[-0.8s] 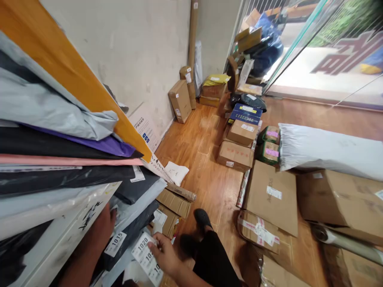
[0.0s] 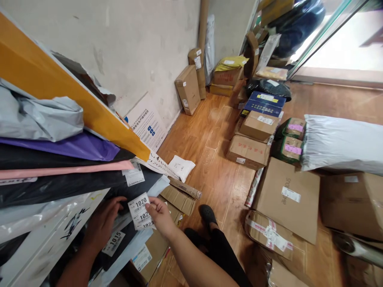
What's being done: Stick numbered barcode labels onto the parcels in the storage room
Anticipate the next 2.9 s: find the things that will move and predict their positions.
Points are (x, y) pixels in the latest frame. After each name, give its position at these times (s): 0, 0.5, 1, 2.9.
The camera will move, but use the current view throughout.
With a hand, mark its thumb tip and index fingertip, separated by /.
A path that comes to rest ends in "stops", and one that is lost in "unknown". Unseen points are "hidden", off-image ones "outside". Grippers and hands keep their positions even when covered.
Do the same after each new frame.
strip of numbered barcode labels: (141, 212) (133, 211) (133, 212) (203, 246)
left hand: (117, 204)/(125, 201) (123, 201)/(126, 201) (125, 199)/(125, 200) (182, 249)/(190, 239)
right hand: (147, 203)/(144, 204) (137, 199)/(134, 202) (131, 197)/(138, 205) (202, 236)/(200, 240)

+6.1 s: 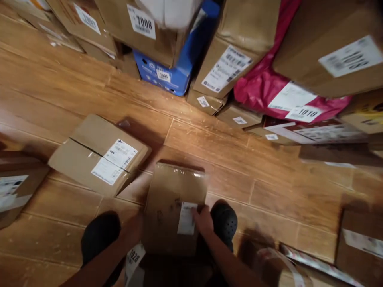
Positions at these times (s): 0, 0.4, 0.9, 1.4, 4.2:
strip of numbered barcode labels: (134, 263) (168, 224) (184, 202) (189, 194) (127, 204)
flat cardboard box with handwritten numbers: (174, 209) (206, 144) stops
left hand: (152, 215)/(152, 210) (179, 203)/(177, 194) (195, 187)/(192, 191) (200, 171)/(197, 183) (130, 200)/(139, 186)
right hand: (194, 204)/(199, 204) (197, 195)/(195, 187) (197, 187)/(195, 187) (208, 174)/(200, 177) (131, 197)/(135, 191)

